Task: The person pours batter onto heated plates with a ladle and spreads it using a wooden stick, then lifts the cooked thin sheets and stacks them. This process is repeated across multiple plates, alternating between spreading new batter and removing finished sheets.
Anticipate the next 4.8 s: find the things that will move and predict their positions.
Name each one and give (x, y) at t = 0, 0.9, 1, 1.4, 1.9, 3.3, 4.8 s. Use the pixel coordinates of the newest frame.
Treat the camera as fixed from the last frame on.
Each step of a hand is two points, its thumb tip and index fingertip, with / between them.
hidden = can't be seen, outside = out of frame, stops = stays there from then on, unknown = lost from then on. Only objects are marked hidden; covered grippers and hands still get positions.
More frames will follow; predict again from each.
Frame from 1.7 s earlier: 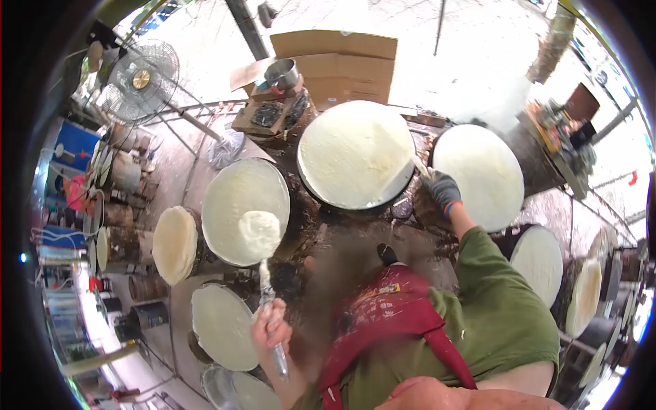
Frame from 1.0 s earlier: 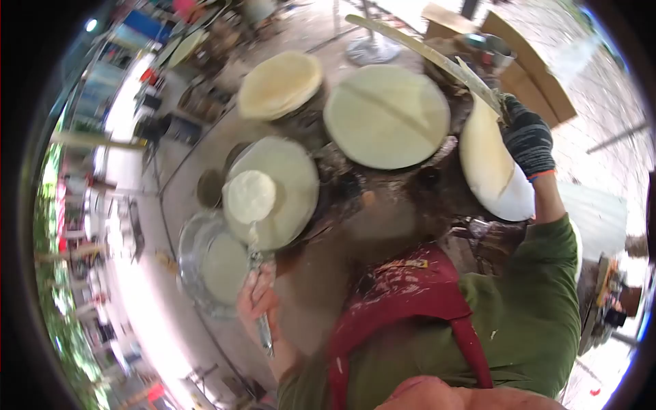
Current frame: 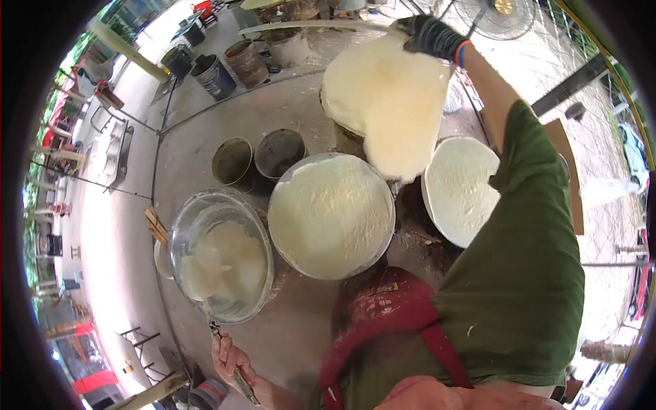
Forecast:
metal ladle: (210, 316) (195, 277) (201, 279) (239, 282) (241, 301) (230, 330) (556, 221)
long flat wooden stick: (323, 25) (323, 126) (317, 130) (247, 267) (243, 317) (392, 310) (542, 284)
thin round cooked sheet: (392, 102) (371, 99) stops
left hand: (212, 342)/(220, 333) (198, 302)/(202, 293) (202, 297)/(210, 292) (235, 295)/(235, 295) (243, 308)/(246, 313) (226, 341)/(236, 348) (546, 240)/(545, 237)
right hand: (404, 47)/(393, 29) (369, 130)/(365, 118) (364, 150)/(365, 136) (274, 290)/(273, 293) (251, 327)/(252, 332) (379, 361)/(386, 351) (530, 299)/(526, 298)

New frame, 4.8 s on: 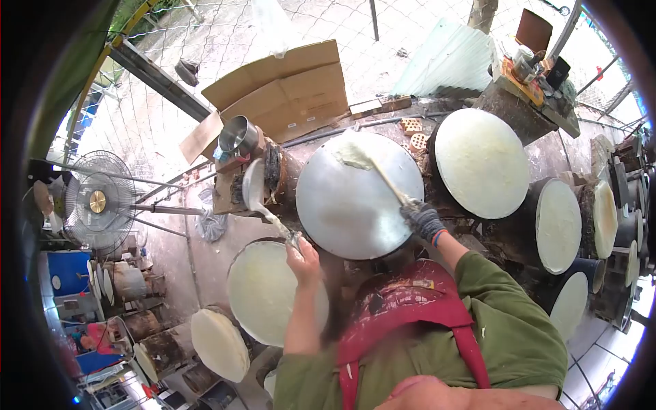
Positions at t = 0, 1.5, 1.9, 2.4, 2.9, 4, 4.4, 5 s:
metal ladle: (275, 219) (320, 286) (314, 279) (328, 265) (308, 292) (352, 332) (356, 315) (368, 291)
long flat wooden stick: (384, 176) (361, 174) (355, 186) (362, 203) (337, 232) (395, 196) (390, 177) (418, 189)
left hand: (302, 239)/(301, 235) (346, 293)/(350, 296) (332, 287)/(334, 293) (343, 286)/(340, 290) (336, 321)/(334, 320) (374, 338)/(376, 337) (380, 327)/(383, 325) (387, 302)/(390, 302)
right hand: (402, 209)/(403, 204) (398, 170)/(392, 168) (393, 175)/(390, 173) (404, 187)/(400, 187) (366, 267)/(362, 269) (434, 219)/(435, 221) (430, 198)/(432, 195) (445, 214)/(441, 217)

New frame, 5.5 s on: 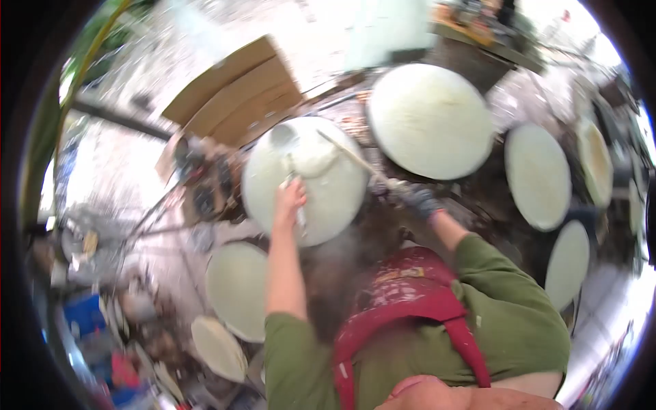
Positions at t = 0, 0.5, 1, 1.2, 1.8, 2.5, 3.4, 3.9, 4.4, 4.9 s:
metal ladle: (290, 172) (309, 226) (288, 241) (302, 232) (512, 253) (557, 205) (538, 121) (595, 158) (609, 187) (566, 176)
long flat wooden stick: (357, 159) (327, 229) (345, 180) (357, 233) (537, 276) (533, 213) (594, 95) hidden (627, 194) (577, 200)
thin round cooked sheet: (537, 175) (537, 175) (537, 175) (537, 175) (537, 175) (542, 181) (588, 181) (612, 148) (598, 167) (599, 167)
left hand: (296, 182)/(298, 187) (310, 226)/(316, 230) (279, 261)/(294, 258) (293, 252)/(312, 253) (487, 267)/(503, 279) (546, 220)/(553, 232) (531, 132)/(539, 144) (593, 167)/(596, 177) (609, 198)/(607, 208) (558, 187)/(556, 175)
right hand: (383, 203)/(382, 194) (355, 245)/(350, 232) (375, 218)/(375, 214) (408, 246)/(412, 241) (523, 320)/(532, 315) (532, 251)/(529, 249) (610, 148)/(612, 137) (640, 180)/(639, 180) (618, 201)/(617, 208) (569, 239)/(574, 235)

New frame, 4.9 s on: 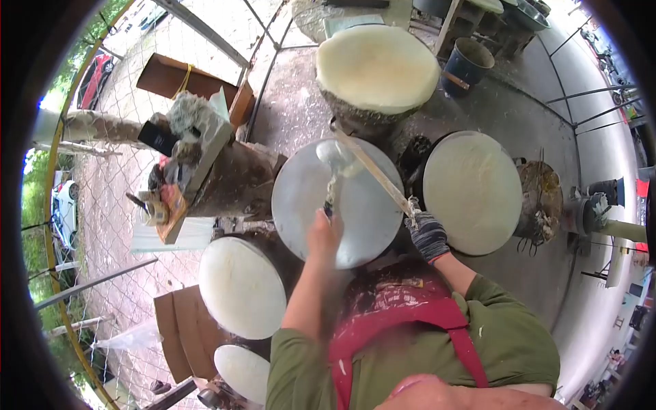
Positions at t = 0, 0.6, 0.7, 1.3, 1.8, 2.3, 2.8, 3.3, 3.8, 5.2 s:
metal ladle: (332, 190) (275, 233) (271, 235) (265, 268) (282, 286) (281, 288) (296, 273) (297, 306) (280, 331) (322, 320)
long flat wooden stick: (376, 172) (349, 186) (334, 185) (330, 190) (334, 197) (324, 189) (337, 214) (326, 236) (341, 239) (339, 182)
left hand: (335, 217)/(321, 212) (282, 266)/(281, 263) (280, 271)/(280, 269) (287, 294)/(288, 295) (306, 309)/(307, 311) (304, 310)/(303, 310) (309, 298)/(304, 301) (316, 333)/(314, 330) (303, 350)/(305, 350) (350, 338)/(354, 336)
right hand: (411, 217)/(414, 200) (367, 228)/(368, 224) (366, 227)/(370, 220) (372, 214)/(372, 206) (376, 193)/(374, 189) (371, 189)/(368, 185) (381, 204)/(378, 201) (360, 282)/(355, 277) (370, 274)/(372, 270) (387, 207)/(387, 194)

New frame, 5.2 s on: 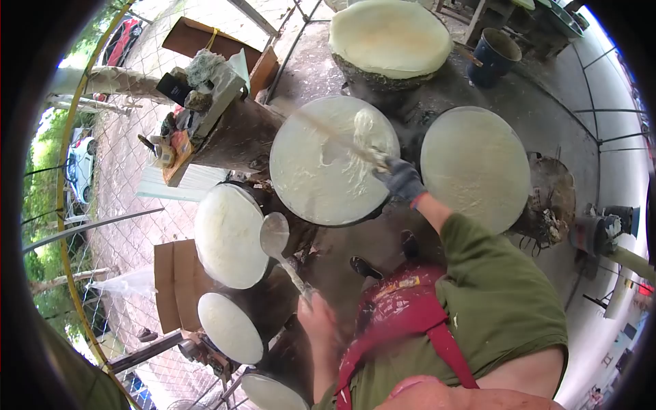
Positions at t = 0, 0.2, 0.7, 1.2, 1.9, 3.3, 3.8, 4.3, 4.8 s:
metal ladle: (290, 269) (298, 261) (295, 229) (318, 204) (262, 283) outside outside outside outside
long flat wooden stick: (333, 135) (375, 163) (370, 149) (353, 195) (366, 218) (174, 315) outside outside outside
thin round cooked sheet: (232, 236) (232, 236) (232, 236) (232, 236) (232, 236) (225, 290) outside outside (283, 401)
left hand: (315, 294)/(320, 293) (321, 284)/(326, 283) (313, 248)/(317, 252) (328, 208)/(329, 211) (266, 303)/(275, 304) outside outside outside outside
right hand: (379, 166)/(382, 154) (402, 194)/(400, 200) (401, 183)/(400, 181) (379, 227)/(377, 227) (393, 223)/(392, 212) (195, 293)/(186, 287) outside outside (252, 406)/(247, 409)

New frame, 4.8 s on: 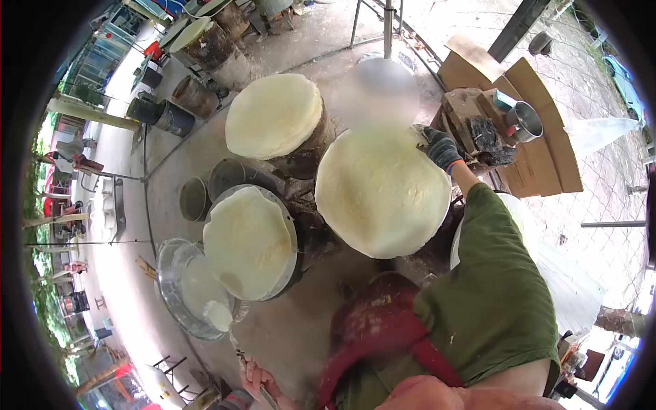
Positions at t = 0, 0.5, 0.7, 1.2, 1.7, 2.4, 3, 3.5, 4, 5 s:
metal ladle: (236, 348) (223, 345) (214, 349) (192, 357) (188, 353) (178, 340) (177, 326) (171, 323) (197, 301) (214, 311)
long flat wooden stick: (364, 123) (353, 134) (281, 214) (170, 313) (204, 221) (176, 242) (194, 155) (226, 164) (209, 308) (209, 329)
thin round cooked sheet: (382, 192) (381, 191) (347, 227) (222, 318) (256, 249) (234, 254) (240, 98) (270, 125) stops
left hand: (240, 366)/(246, 361) (228, 364)/(233, 359) (218, 364)/(222, 359) (196, 365)/(199, 362) (192, 364)/(193, 360) (181, 348)/(183, 345) (180, 339)/(183, 334) (174, 334)/(176, 334) (199, 306)/(201, 307) (214, 316)/(215, 320)
right hand: (420, 147)/(419, 126) (401, 143)/(394, 126) (347, 204)/(334, 184) (184, 303)/(175, 287) (232, 205)/(221, 191) (193, 229)/(186, 214) (218, 132)/(215, 127) (251, 157)/(242, 146) (214, 316)/(216, 318) (213, 340)/(213, 343)

